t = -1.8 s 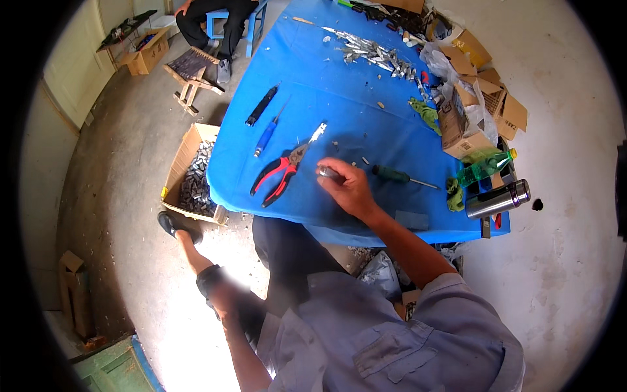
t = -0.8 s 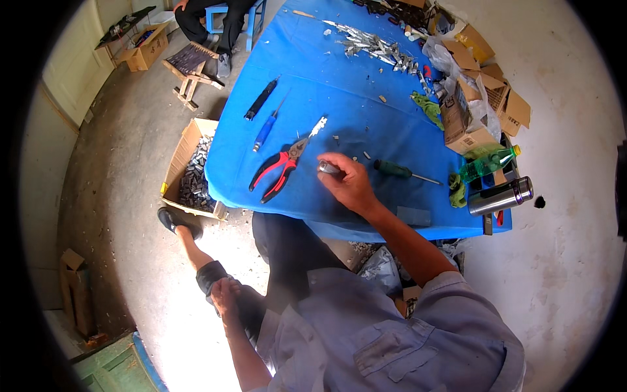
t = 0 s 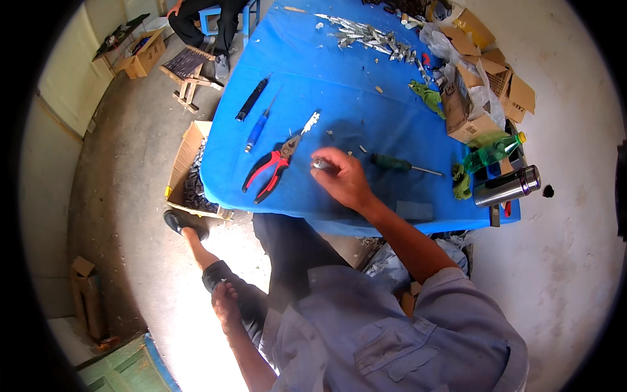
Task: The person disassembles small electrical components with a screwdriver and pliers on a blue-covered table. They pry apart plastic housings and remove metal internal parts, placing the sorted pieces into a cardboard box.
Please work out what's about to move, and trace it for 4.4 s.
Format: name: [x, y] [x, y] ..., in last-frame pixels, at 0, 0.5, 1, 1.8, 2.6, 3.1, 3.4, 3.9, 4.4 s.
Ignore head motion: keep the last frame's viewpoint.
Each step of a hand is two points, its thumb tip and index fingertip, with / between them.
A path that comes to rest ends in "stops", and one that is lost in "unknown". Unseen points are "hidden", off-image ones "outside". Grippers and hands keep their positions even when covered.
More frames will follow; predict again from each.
small silver metal component: [322, 165] [325, 164] [318, 163] [306, 146] [334, 150] [348, 148] [348, 149] [343, 150] [340, 152]
tiny metal scrap: [223, 281] [222, 285] [170, 257] hidden hidden hidden hidden hidden hidden
left hand: [218, 283]/[223, 283] [217, 286]/[223, 287] [164, 260]/[170, 257] [460, 256]/[473, 249] [242, 261]/[243, 253] [185, 278]/[187, 278] stops
right hand: [315, 171]/[315, 158] [313, 170]/[316, 162] [310, 167]/[314, 157] [303, 156]/[305, 144] [324, 155]/[326, 142] [355, 138]/[347, 132] [358, 138]/[347, 133] [352, 143]/[343, 134] [347, 145]/[339, 136]

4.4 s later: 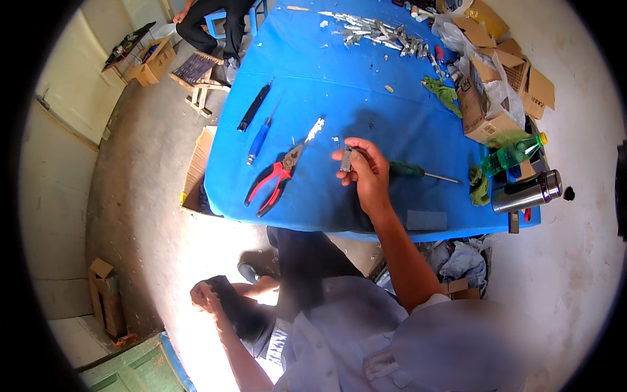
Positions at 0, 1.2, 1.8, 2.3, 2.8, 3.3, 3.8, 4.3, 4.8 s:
small silver metal component: [347, 159] [336, 156] [335, 155] [330, 155] [326, 157] [317, 170] [315, 178] stops
left hand: [201, 284]/[203, 284] [208, 282]/[209, 282] [216, 270]/[218, 272] [208, 274]/[214, 276] [147, 282]/[157, 276] [208, 221]/[211, 222] [215, 213]/[228, 221] [210, 214]/[223, 224] [209, 214]/[223, 222]
right hand: [354, 151]/[346, 142] [327, 163]/[329, 148] [329, 163]/[330, 152] [326, 162]/[327, 153] [321, 164]/[322, 152] [315, 175]/[314, 163] [315, 184]/[314, 173] stops

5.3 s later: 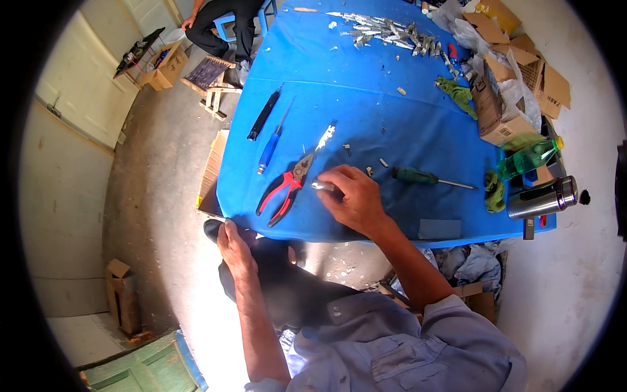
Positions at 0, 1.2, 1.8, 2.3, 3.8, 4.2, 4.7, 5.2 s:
small silver metal component: [324, 186] [325, 184] [327, 174] [320, 173] hidden hidden hidden hidden
left hand: [226, 220]/[240, 224] [229, 217]/[242, 224] [228, 217]/[241, 223] [240, 216]/[252, 221] [252, 226]/[252, 227] [252, 228]/[254, 226] [249, 228]/[250, 230] [249, 226]/[255, 229]
right hand: [324, 192]/[324, 181] [324, 191]/[325, 179] [329, 182]/[332, 172] [320, 190]/[318, 169] unknown

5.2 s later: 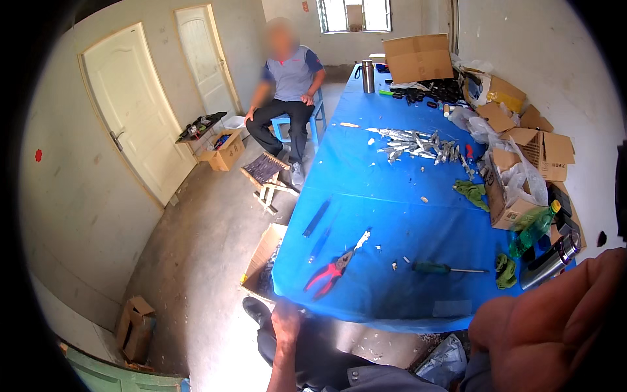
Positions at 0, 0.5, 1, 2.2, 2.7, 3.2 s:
left hand: [293, 303]/[297, 306] [291, 303]/[294, 307] [293, 303]/[293, 305] [320, 319]/[315, 322] [323, 315]/[318, 317] [323, 315]/[318, 316]
right hand: [556, 352]/[582, 326] [565, 347]/[586, 315] [574, 244]/[575, 199] [491, 194]/[486, 172] [574, 313]/[584, 259] [603, 290]/[606, 233]

